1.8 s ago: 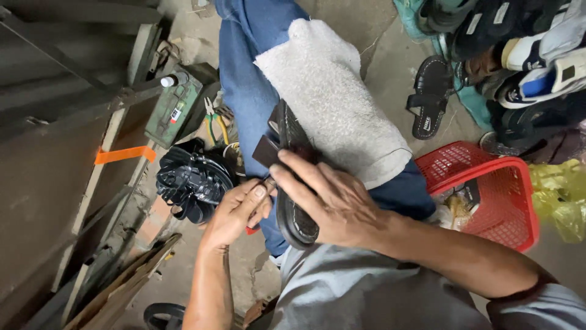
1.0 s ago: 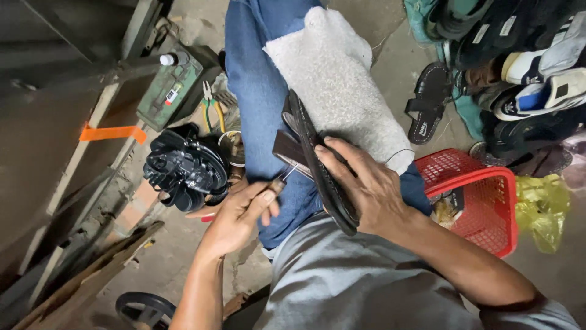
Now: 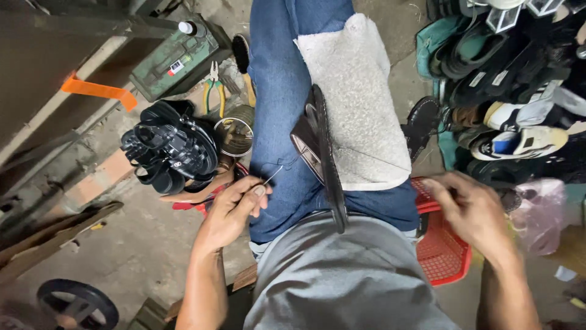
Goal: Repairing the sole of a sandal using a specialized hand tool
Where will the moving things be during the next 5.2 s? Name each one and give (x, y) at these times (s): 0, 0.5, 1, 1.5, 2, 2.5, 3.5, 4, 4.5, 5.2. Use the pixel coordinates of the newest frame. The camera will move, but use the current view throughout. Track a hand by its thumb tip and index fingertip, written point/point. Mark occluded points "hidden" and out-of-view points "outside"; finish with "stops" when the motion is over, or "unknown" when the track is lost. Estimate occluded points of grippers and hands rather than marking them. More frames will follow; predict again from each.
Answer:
dark brown sandal: (324, 154) (324, 154) (324, 154) (324, 154) (324, 154) (324, 154) (340, 153) (351, 146) (351, 141) (343, 142)
stitching awl: (265, 184) (266, 185) (273, 177) (270, 177) (274, 177) (275, 174) (288, 185) (212, 167) (299, 173) (300, 173)
left hand: (260, 188)/(271, 195) (263, 191)/(276, 197) (271, 188)/(283, 196) (300, 172)/(299, 156) (306, 174)/(307, 171) (307, 170)/(310, 166) (298, 182)/(294, 185) (230, 156)/(227, 154) (322, 168)/(315, 154) (303, 158)/(292, 176)
right hand: (428, 193)/(424, 185) (347, 208)/(347, 197) (292, 159)/(298, 157) (305, 162)/(308, 159) (319, 171)/(320, 166) (320, 171)/(318, 164) (347, 205)/(377, 207) (363, 190)/(391, 199) (363, 185)/(391, 197) (357, 192)/(376, 195)

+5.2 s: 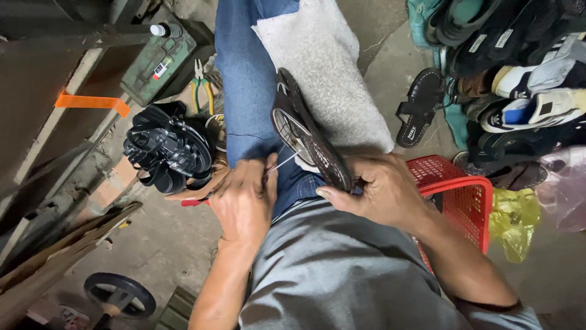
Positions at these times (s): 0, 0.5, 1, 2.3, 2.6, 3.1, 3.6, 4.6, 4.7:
dark brown sandal: (309, 136) (309, 135) (310, 134) (307, 138) (308, 137) (306, 138) (306, 138) (324, 132) (331, 128)
stitching awl: (270, 171) (271, 169) (226, 177) (269, 165) (271, 154) (217, 196) (226, 180) (313, 173) (314, 171)
left hand: (272, 156)/(264, 174) (271, 152)/(266, 128) (255, 173)/(250, 133) (264, 153)/(261, 145) (276, 146)/(275, 134) (226, 215)/(225, 216) (239, 162)/(229, 142) (314, 162)/(322, 144) (315, 161)/(324, 144)
right hand: (322, 188)/(344, 189) (318, 187)/(341, 188) (320, 187)/(345, 189) (313, 199)/(349, 196) (315, 202)/(351, 199) (520, 104)/(513, 121) (338, 131)/(335, 112) (363, 205)/(363, 174) (371, 202)/(383, 193)

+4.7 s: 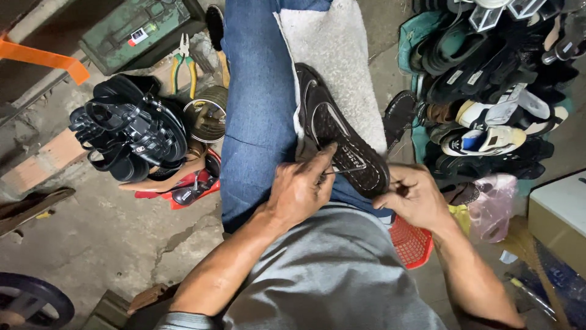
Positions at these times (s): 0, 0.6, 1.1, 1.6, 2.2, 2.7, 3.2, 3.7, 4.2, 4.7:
dark brown sandal: (339, 133) (340, 138) (402, 230) (461, 300) (485, 257) (443, 194) (423, 151) (416, 149) stops
stitching awl: (326, 174) (324, 175) (337, 279) (365, 313) (413, 291) (389, 205) (361, 171) (377, 196) (374, 171) (388, 211)
left hand: (328, 164)/(340, 147) (323, 173)/(333, 147) (325, 268)/(346, 253) (350, 298)/(385, 292) (403, 286)/(433, 269) (378, 226)/(409, 195) (355, 192)/(376, 155) (367, 221)/(386, 185) (375, 192)/(390, 159) (356, 242)/(387, 223)
right hand: (372, 209)/(380, 201) (353, 163)/(355, 169) (437, 233)/(432, 245) (487, 302)/(481, 293) (489, 265)/(478, 260) (452, 212)/(446, 218) (443, 165)/(440, 159) (417, 165)/(413, 161) (409, 167)/(411, 159) (408, 167)/(411, 159)

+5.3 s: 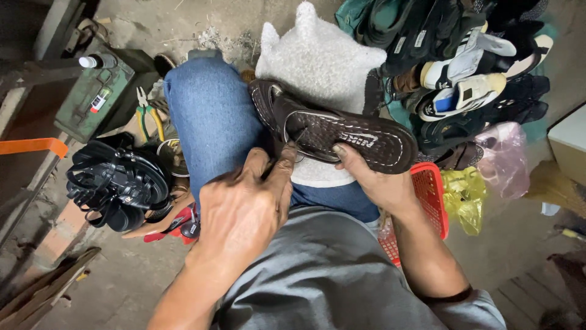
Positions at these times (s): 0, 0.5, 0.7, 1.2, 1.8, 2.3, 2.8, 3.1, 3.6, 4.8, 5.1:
dark brown sandal: (333, 132) (333, 128) (333, 129) (331, 131) (291, 148) (300, 136) (306, 133) (303, 141) (262, 154) stops
stitching awl: (279, 158) (279, 156) (279, 157) (277, 154) (251, 161) (249, 154) (255, 157) (253, 154) (233, 150) (231, 154) (226, 156)
left hand: (287, 180)/(291, 144) (289, 173)/(290, 137) (288, 171)/(291, 136) (282, 171)/(291, 140) (257, 162)/(275, 145) (263, 151)/(286, 144) (268, 151)/(288, 146) (270, 150)/(281, 156) (235, 150)/(232, 143) (252, 159)/(229, 154) (245, 160)/(218, 158)
right hand: (339, 149)/(337, 162) (340, 147)/(338, 162) (340, 148)/(338, 161) (335, 151)/(336, 142) (304, 190)/(305, 148) (318, 140)/(305, 132) (319, 146)/(310, 121) (305, 163)/(309, 129) (363, 107)/(379, 86) (299, 140)/(289, 108) (294, 148)/(286, 134)

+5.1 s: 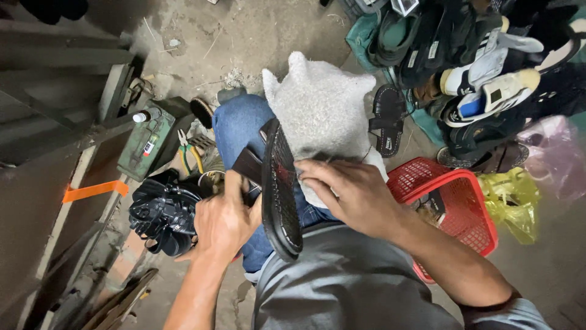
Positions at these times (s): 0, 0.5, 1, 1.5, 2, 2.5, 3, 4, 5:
dark brown sandal: (278, 188) (284, 187) (300, 182) (317, 178) (311, 184) (315, 183) (315, 181) (318, 182) (296, 183)
stitching awl: (251, 191) (260, 193) (270, 200) (250, 221) (259, 214) (244, 231) (267, 211) (228, 226) (245, 213)
left hand: (268, 193)/(244, 193) (259, 201)/(259, 213) (273, 211)/(270, 199) (255, 235)/(251, 218) (248, 226)/(263, 215) (270, 218)/(265, 223) (281, 196)/(280, 206) (247, 205)/(250, 193) (267, 200)/(269, 196)
right hand: (306, 183)/(298, 172) (294, 222)/(293, 169) (305, 197)/(294, 166) (318, 192)/(315, 150) (310, 200)/(312, 165) (309, 194)/(311, 168) (312, 192)/(312, 171) (313, 195)/(328, 183) (332, 209)/(316, 185)

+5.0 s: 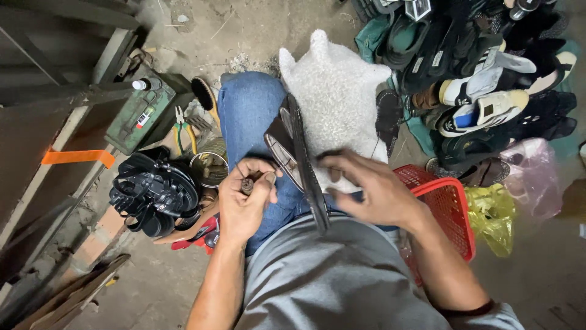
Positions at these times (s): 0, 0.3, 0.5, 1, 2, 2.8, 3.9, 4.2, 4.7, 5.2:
dark brown sandal: (302, 160) (302, 160) (302, 160) (328, 159) (335, 154) (334, 155) (328, 157) stops
stitching awl: (247, 185) (251, 183) (250, 184) (249, 198) (292, 171) (298, 175) (310, 186) (309, 189) (305, 186) (309, 179)
left hand: (271, 175)/(273, 171) (274, 173)/(277, 168) (273, 173)/(277, 168) (272, 177)/(280, 170) (308, 164)/(311, 157) (310, 172)/(310, 166) (307, 182)/(310, 161) (303, 183)/(309, 166) (299, 180)/(307, 165) (303, 174)/(302, 150)
right hand: (335, 190)/(323, 165) (342, 185)/(328, 182) (358, 207)/(347, 209) (342, 209)/(351, 152) (367, 190)/(359, 159) (365, 192)/(354, 165) (355, 197)/(350, 166) stops

